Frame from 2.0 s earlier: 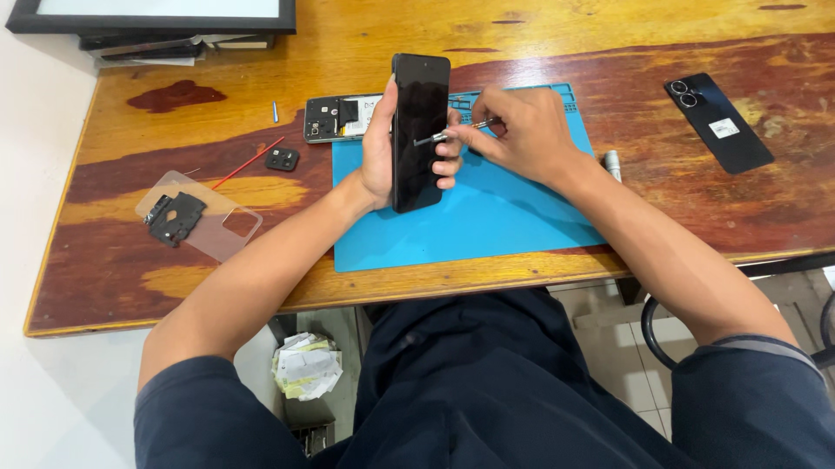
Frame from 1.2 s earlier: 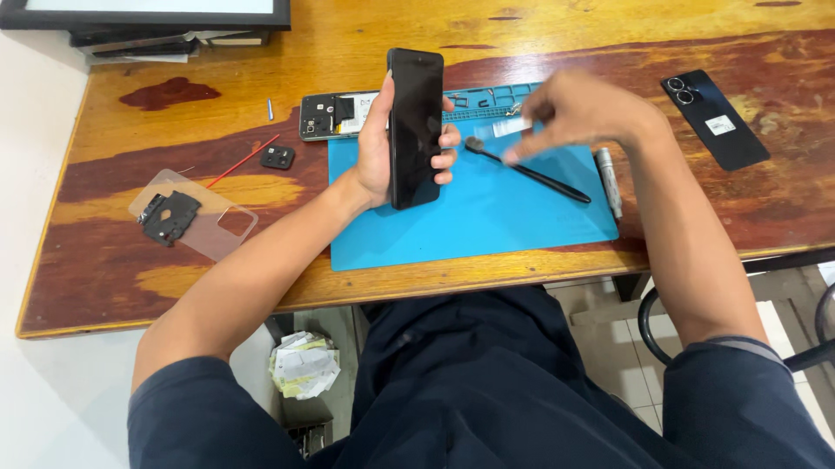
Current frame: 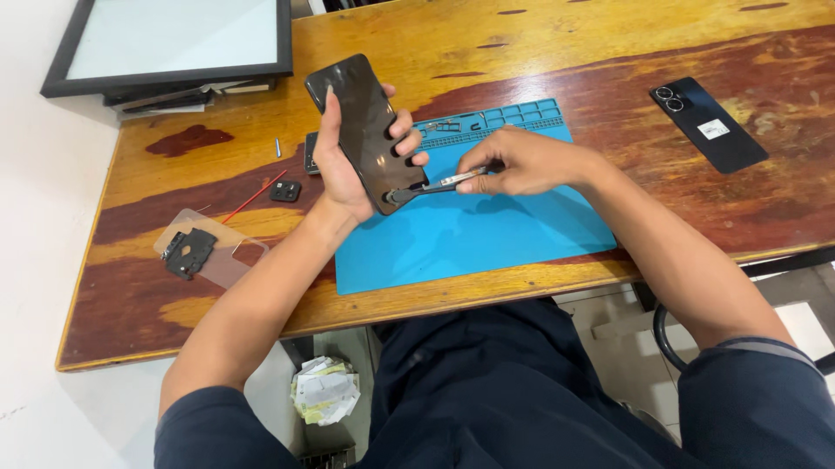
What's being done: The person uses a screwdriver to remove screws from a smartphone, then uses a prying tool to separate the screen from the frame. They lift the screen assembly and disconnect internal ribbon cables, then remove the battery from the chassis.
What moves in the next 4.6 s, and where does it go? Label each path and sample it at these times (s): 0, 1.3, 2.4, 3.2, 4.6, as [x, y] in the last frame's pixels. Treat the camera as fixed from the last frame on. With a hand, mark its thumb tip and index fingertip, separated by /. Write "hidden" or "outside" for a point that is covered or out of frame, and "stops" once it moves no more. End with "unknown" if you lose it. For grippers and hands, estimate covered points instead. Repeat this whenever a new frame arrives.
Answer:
smartphone body with screen and battery: [367, 133] [340, 121] [415, 159] [424, 160] [403, 149]
black plastic phone midframe: hidden hidden [414, 123] [411, 134] [397, 117]
thin metal pry tool: [462, 177] [429, 187] [490, 139] [442, 156] [439, 130]
black cleaning brush: [446, 186] [424, 186] [506, 158] [530, 138] [530, 138]
left hand: [325, 91]/[388, 94] [266, 89]/[358, 79] [434, 164]/[429, 131] [388, 117]/[420, 113] [372, 103]/[412, 135]
right hand: [463, 193]/[466, 194] [432, 196]/[437, 191] [495, 161]/[508, 136] [441, 208]/[452, 166] [450, 143]/[434, 148]

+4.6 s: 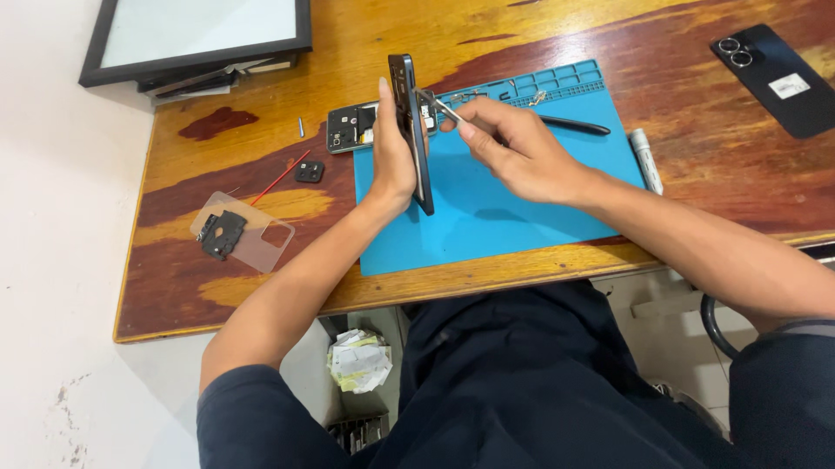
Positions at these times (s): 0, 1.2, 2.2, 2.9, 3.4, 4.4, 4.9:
black plastic phone midframe: [406, 99] [411, 101] [425, 96] [423, 96] [415, 97] [406, 108] [404, 109]
thin metal pry tool: [450, 113] [451, 116] [460, 116] hidden hidden [419, 110] [421, 139]
left hand: [378, 85]/[423, 118] [393, 86]/[427, 109] [413, 88]/[434, 100] [408, 92]/[428, 109] [402, 93]/[424, 102] [386, 99]/[426, 126] [384, 94]/[417, 123]
right hand: [462, 129]/[446, 134] [464, 130]/[443, 118] [466, 127]/[446, 104] [458, 128]/[438, 103] [448, 136]/[434, 111] [432, 231]/[427, 99] [421, 178]/[420, 123]

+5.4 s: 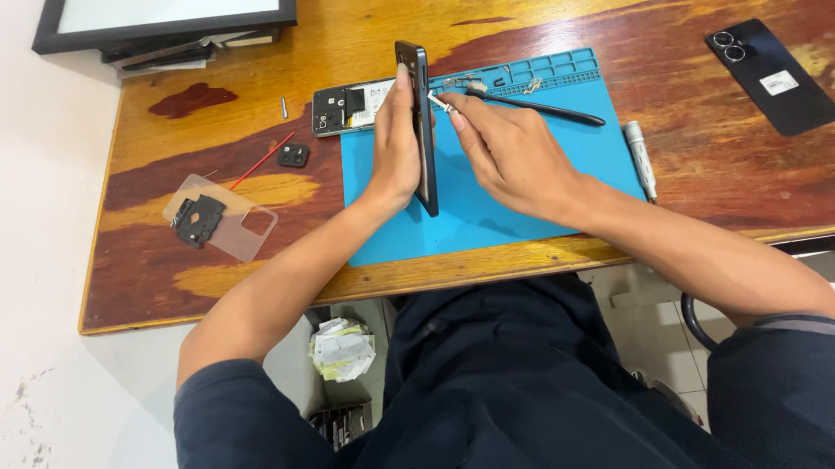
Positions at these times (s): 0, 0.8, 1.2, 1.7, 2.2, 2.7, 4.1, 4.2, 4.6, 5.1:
smartphone body with screen and battery: [420, 129] [419, 122] [412, 123] [388, 124] [407, 130] [394, 131] [386, 88] [389, 88] [385, 72] [390, 102]
black plastic phone midframe: [416, 87] [415, 78] [406, 78] [379, 83] [407, 82] [391, 85] [370, 54] [373, 53] [359, 39] [369, 67]
thin metal pry tool: [446, 107] [446, 113] [433, 104] [409, 149] hidden hidden hidden hidden hidden hidden
left hand: [395, 78]/[428, 109] [395, 67]/[429, 83] [388, 66]/[424, 98] [359, 71]/[394, 107] [393, 92]/[405, 109] [365, 77]/[397, 123] [345, 54]/[388, 103] [343, 52]/[387, 100] [362, 43]/[377, 45] [384, 61]/[398, 66]
right hand: [454, 121]/[442, 96] [443, 139]/[433, 100] [415, 234]/[428, 69] [395, 226]/[429, 170] [412, 228]/[453, 203] [391, 234]/[440, 217] [411, 180]/[441, 174] [407, 181]/[433, 169] [431, 169]/[471, 142] [442, 162]/[432, 142]

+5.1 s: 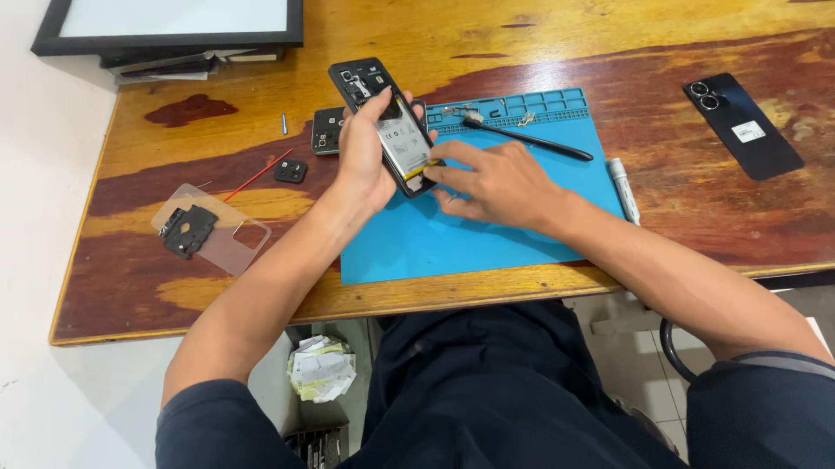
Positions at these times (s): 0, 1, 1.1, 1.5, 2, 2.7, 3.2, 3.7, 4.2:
smartphone body with screen and battery: [389, 128] [377, 150] [379, 152] [381, 153] [379, 147] [395, 144] [423, 160] [433, 164] [440, 162]
black plastic phone midframe: [368, 91] [371, 143] [373, 145] [377, 148] [375, 143] [390, 133] [430, 141] [446, 143] [459, 142]
thin metal pry tool: hidden [444, 227] [447, 228] [436, 238] [446, 225] [460, 207] [470, 202] [483, 191] [490, 183]
left hand: [385, 85]/[399, 91] [368, 101]/[365, 124] [369, 102]/[364, 125] [356, 88]/[349, 115] [349, 85]/[348, 115] [339, 86]/[384, 108] [409, 111]/[413, 117] [433, 120]/[423, 121] [450, 118]/[432, 118]
right hand: [441, 194]/[432, 173] [430, 225]/[420, 189] [428, 226]/[420, 190] [427, 220]/[414, 172] [429, 211]/[423, 177] [432, 207]/[428, 179] [438, 203]/[438, 172] [447, 190]/[450, 155] [457, 181]/[464, 160]

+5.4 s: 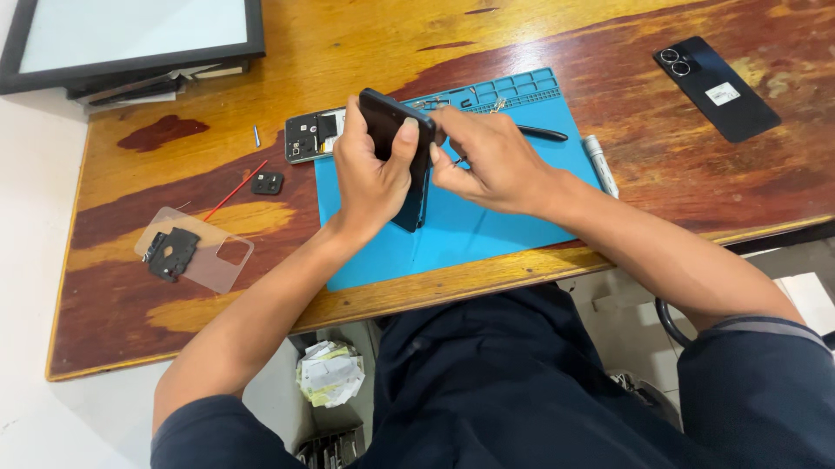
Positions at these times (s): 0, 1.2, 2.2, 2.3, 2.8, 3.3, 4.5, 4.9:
smartphone body with screen and battery: [403, 162] [357, 142] [420, 199] [422, 207] stops
black plastic phone midframe: [428, 141] [410, 130] [491, 127] [488, 134] [448, 177] [471, 149] [438, 74] [400, 113]
thin metal pry tool: [459, 160] hidden [525, 38] [518, 44] [465, 91] hidden [511, 68] hidden
left hand: [415, 121]/[395, 117] [341, 94]/[357, 88] [402, 161]/[389, 142] [403, 171]/[390, 152] [415, 156]/[411, 139] [366, 166]/[354, 163] [393, 73]/[372, 16] [389, 48]/[378, 5]
right hand: [432, 155]/[435, 139] [451, 81]/[437, 103] [499, 38]/[489, 69] [491, 48]/[482, 77] [446, 98]/[450, 132] [475, 83]/[483, 99] [472, 79]/[464, 98] [459, 118]/[463, 144]

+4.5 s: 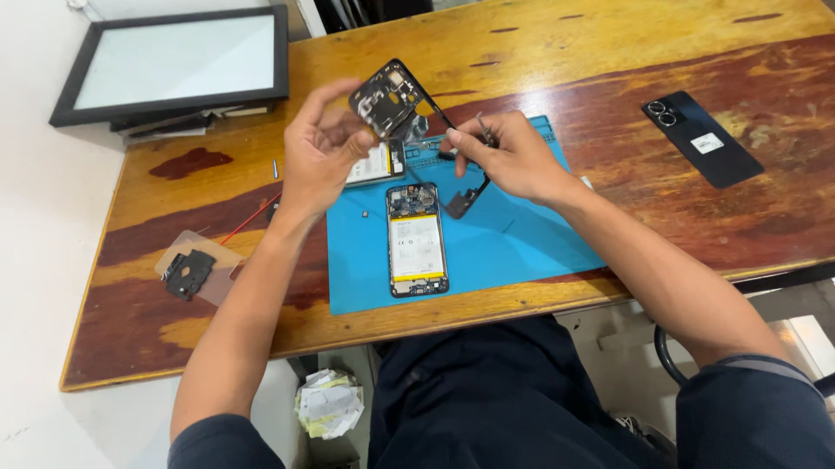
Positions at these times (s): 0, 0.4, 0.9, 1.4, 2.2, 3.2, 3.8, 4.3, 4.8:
black plastic phone midframe: [417, 130] [383, 163] [321, 208] [326, 253] [328, 250] [349, 249] [361, 249] [366, 244] [364, 252]
left hand: [375, 131]/[362, 83] [371, 113]/[367, 74] [367, 151]/[305, 166] [382, 214]/[323, 202] [353, 197]/[318, 193] [374, 198]/[335, 184] [382, 202]/[340, 192] [391, 195]/[346, 177] [422, 237]/[393, 168]
right hand: [448, 134]/[443, 150] [437, 167]/[444, 188] [463, 148]/[472, 157] [458, 147]/[469, 146] [453, 143]/[466, 140] [459, 143]/[472, 143] [459, 152]/[473, 151] [457, 144]/[471, 143] [454, 158]/[471, 153]

